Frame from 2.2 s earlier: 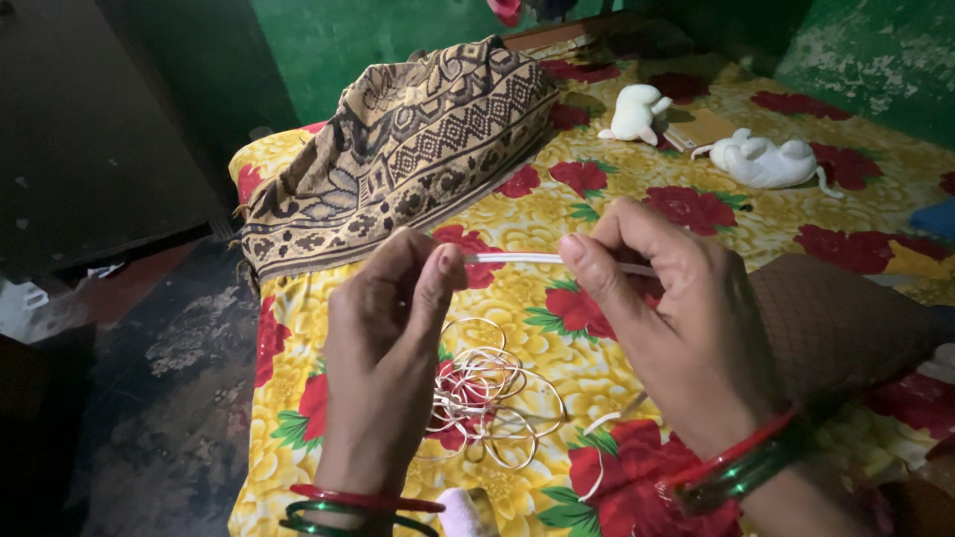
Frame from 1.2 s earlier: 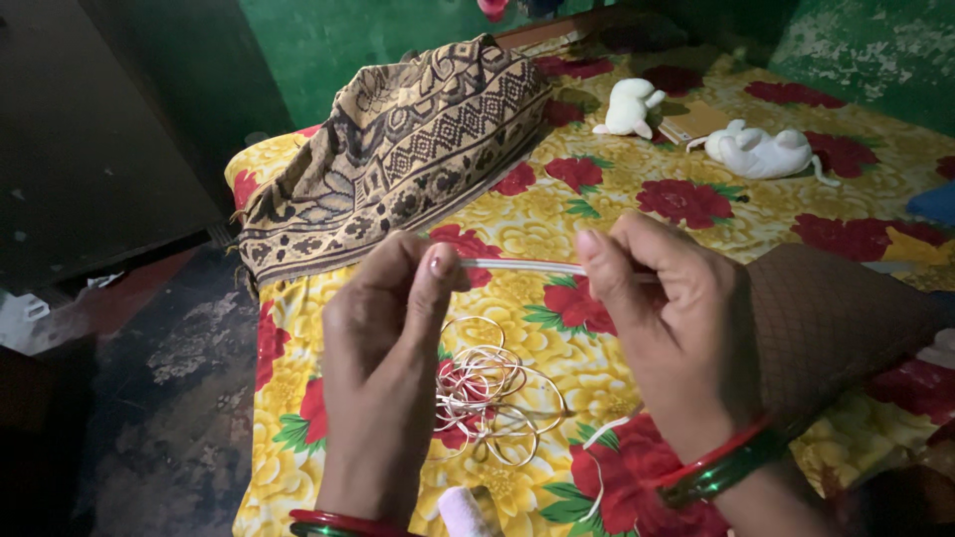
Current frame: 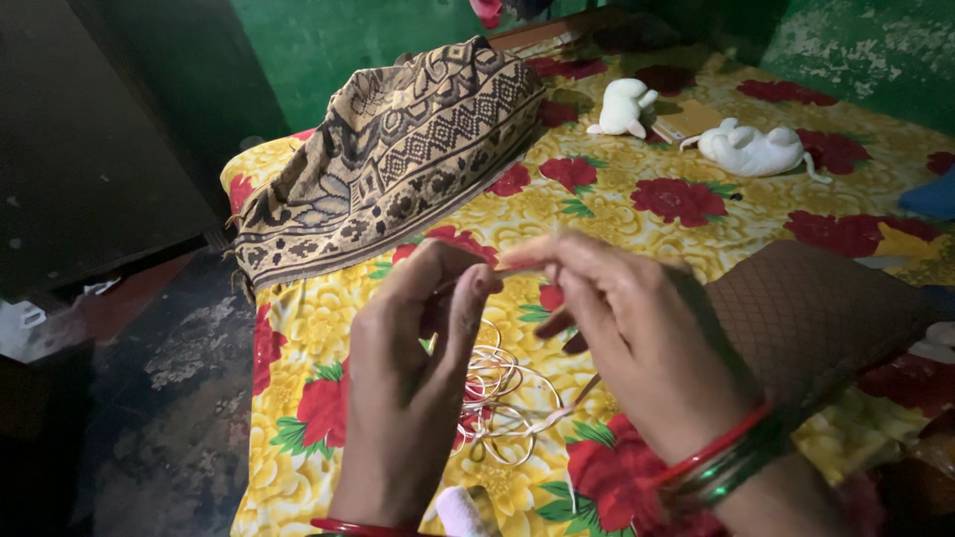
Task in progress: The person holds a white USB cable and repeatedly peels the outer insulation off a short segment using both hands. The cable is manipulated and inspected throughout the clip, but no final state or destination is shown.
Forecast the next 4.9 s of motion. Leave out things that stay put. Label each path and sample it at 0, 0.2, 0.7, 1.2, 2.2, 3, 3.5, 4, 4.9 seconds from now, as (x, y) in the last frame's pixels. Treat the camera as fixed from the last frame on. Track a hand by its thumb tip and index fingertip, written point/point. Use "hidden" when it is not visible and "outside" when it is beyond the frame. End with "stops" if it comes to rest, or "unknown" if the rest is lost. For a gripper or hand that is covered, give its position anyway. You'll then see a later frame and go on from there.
white cable: (515, 272) (529, 257) (541, 279) (518, 278) (503, 257) (503, 265) (472, 291) (479, 280) (502, 280)
left hand: (485, 274)/(486, 294) (496, 270)/(504, 305) (516, 292)/(505, 293) (485, 270)/(473, 286) (435, 262)/(448, 289) (421, 256)/(439, 285) (431, 253)/(450, 280) (402, 270)/(419, 298) (436, 272)/(440, 312)
right hand: (560, 272)/(515, 255) (585, 248)/(540, 218) (588, 250)/(556, 286) (556, 296)/(525, 289) (561, 249)/(586, 283) (566, 238)/(594, 298) (517, 313)/(564, 360) (543, 260)/(585, 306) (554, 251)/(596, 293)

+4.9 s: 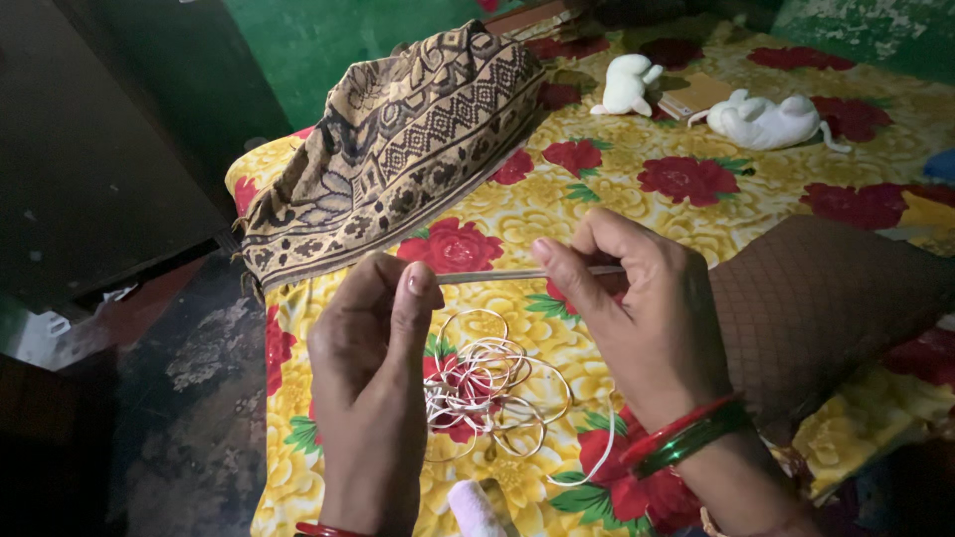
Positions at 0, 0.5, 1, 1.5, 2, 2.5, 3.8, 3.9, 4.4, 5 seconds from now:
white cable: (489, 276) (509, 363) (520, 261) (524, 267) (510, 287) (482, 278) (482, 263) (480, 268) (482, 273) (496, 246)
left hand: (422, 271)/(428, 311) (489, 271)/(486, 308) (460, 271)/(516, 278) (465, 289)/(520, 309) (462, 296)/(461, 324) (437, 279)/(446, 302) (411, 262)/(422, 289) (406, 263)/(418, 288) (405, 259)/(421, 287) (422, 252)/(436, 281)
right hand: (542, 244)/(587, 286) (502, 263)/(525, 285) (546, 237)/(562, 274) (564, 232)/(576, 266) (555, 264)/(564, 285) (522, 266)/(555, 287) (549, 248)/(575, 286) (546, 249)/(577, 294) (551, 256)/(581, 288) (558, 206)/(590, 252)

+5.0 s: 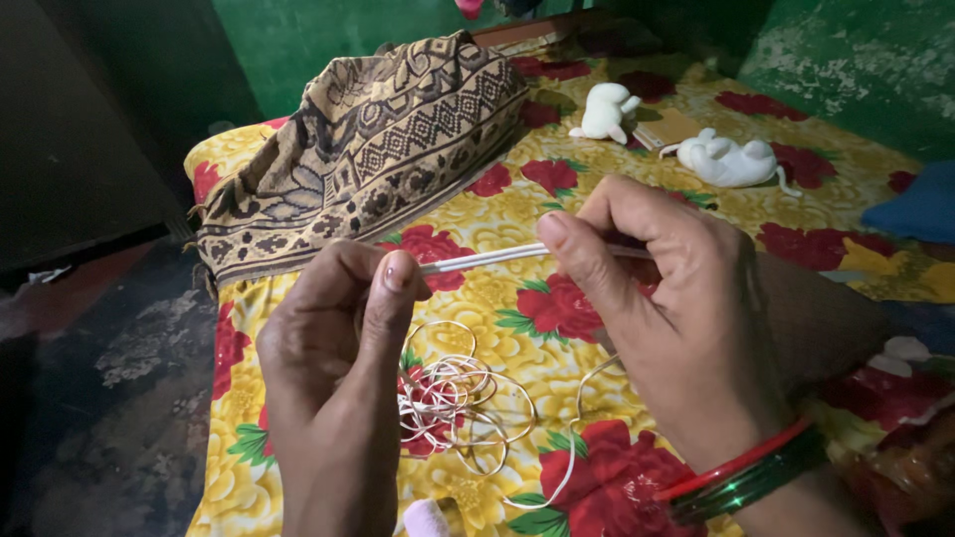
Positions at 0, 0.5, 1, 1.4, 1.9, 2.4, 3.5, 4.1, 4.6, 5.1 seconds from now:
white cable: (483, 258) (488, 291) (493, 276) (495, 291) (479, 304) (483, 295) (461, 282) (462, 397) (474, 276) (473, 274)
left hand: (404, 259)/(417, 291) (479, 276)/(476, 307) (424, 282)/(492, 296) (445, 298)/(473, 346) (424, 302)/(427, 340) (430, 290)/(436, 318) (385, 268)/(396, 312) (449, 281)/(450, 310) (427, 296)/(458, 295) (423, 280)/(434, 325)
right hand: (552, 221)/(580, 271) (502, 274)/(516, 293) (529, 252)/(543, 284) (542, 274)/(547, 298) (535, 304)/(545, 313) (528, 284)/(537, 312) (526, 254)/(556, 302) (469, 278)/(494, 304) (501, 252)/(517, 291) (511, 258)/(535, 286)

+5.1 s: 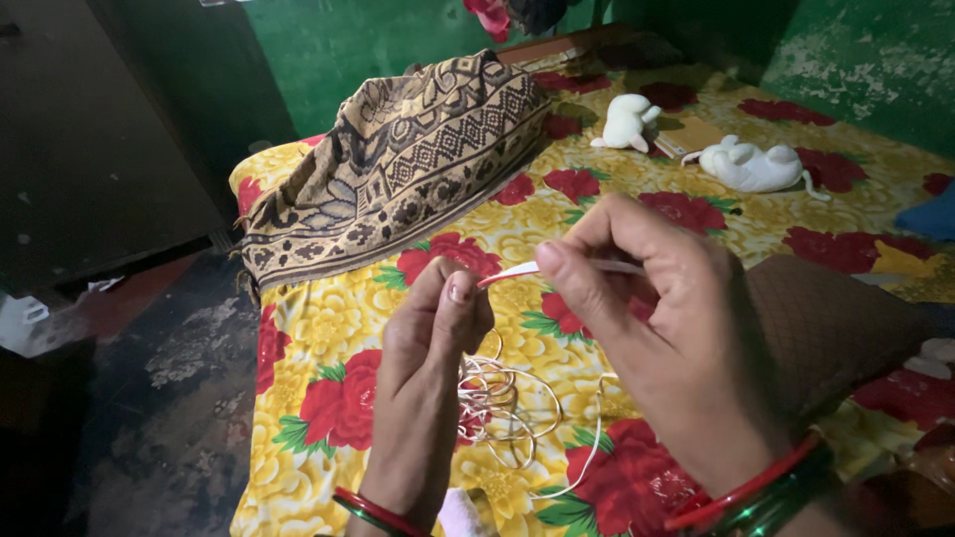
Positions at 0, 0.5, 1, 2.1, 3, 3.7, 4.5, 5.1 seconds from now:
white cable: (510, 272) (504, 282) (496, 283) (522, 278) (500, 292) (505, 270) (486, 284) (523, 279)
left hand: (463, 277)/(472, 320) (465, 282)/(470, 325) (450, 273)/(456, 316) (463, 272)/(459, 324) (413, 254)/(422, 307) (425, 263)/(447, 299) (413, 256)/(414, 304) (434, 258)/(442, 309)
right hand: (547, 255)/(569, 281) (539, 276)/(537, 252) (537, 291)/(535, 278) (590, 253)/(579, 291) (592, 301)/(546, 268) (569, 245)/(582, 290) (549, 280)/(581, 320) (598, 244)/(615, 303)

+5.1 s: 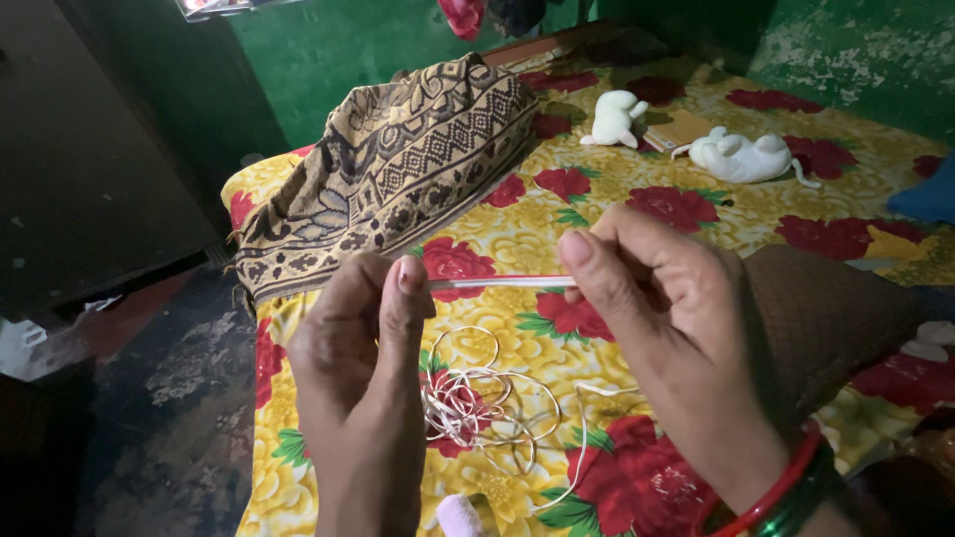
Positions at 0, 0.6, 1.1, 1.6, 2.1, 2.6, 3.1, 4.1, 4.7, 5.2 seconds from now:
white cable: (500, 280) (485, 291) (507, 377) (542, 264) (534, 275) (519, 282) (532, 285) (488, 285) stops
left hand: (412, 264)/(423, 313) (405, 267)/(418, 301) (492, 283)/(494, 310) (502, 274)/(522, 317) (480, 263)/(479, 304) (469, 272)/(445, 303) (483, 282)/(483, 329) (404, 270)/(410, 314) (419, 278)/(424, 325) (407, 271)/(415, 320)
right hand: (572, 243)/(592, 301) (547, 267)/(589, 308) (512, 281)/(519, 299) (577, 247)/(585, 272) (588, 257)/(605, 292) (565, 268)/(586, 299) (584, 259)/(601, 287) (560, 264)/(595, 305) (565, 271)/(590, 308) (560, 264)/(593, 297)

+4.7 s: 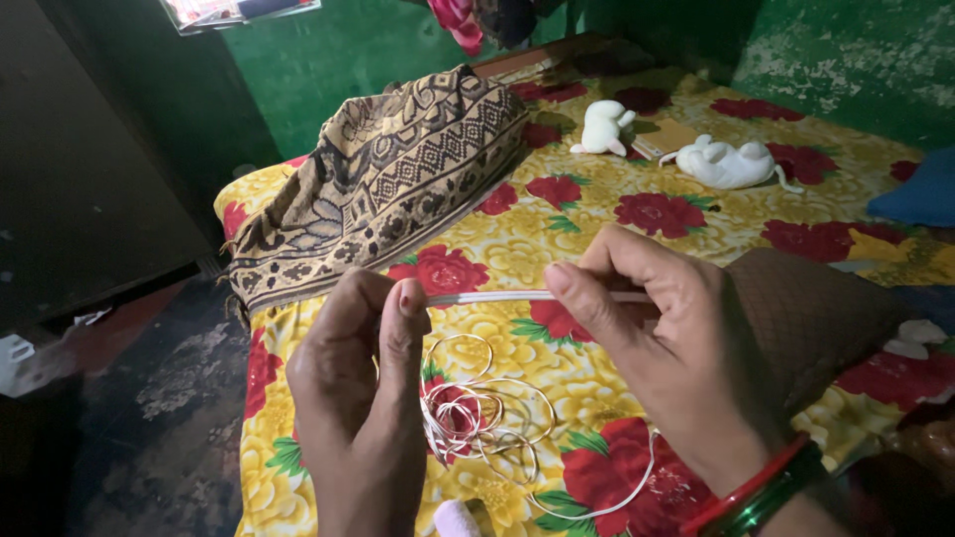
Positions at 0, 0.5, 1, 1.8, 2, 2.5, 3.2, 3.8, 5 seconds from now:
white cable: (489, 297) (483, 294) (497, 290) (494, 280) (504, 268) (492, 286) (485, 287) (499, 285) (494, 287)
left hand: (411, 289)/(417, 336) (400, 282)/(408, 331) (446, 286)/(447, 324) (457, 287)/(476, 333) (466, 296)/(480, 339) (427, 286)/(427, 330) (413, 282)/(416, 326) (422, 283)/(425, 327) (408, 269)/(420, 319)
right hand: (556, 279)/(581, 316) (551, 273)/(584, 304) (545, 270)/(559, 303) (522, 269)/(530, 287) (541, 250)/(545, 275) (549, 279)/(579, 290) (553, 270)/(584, 299) (561, 254)/(596, 297) (564, 257)/(605, 287)

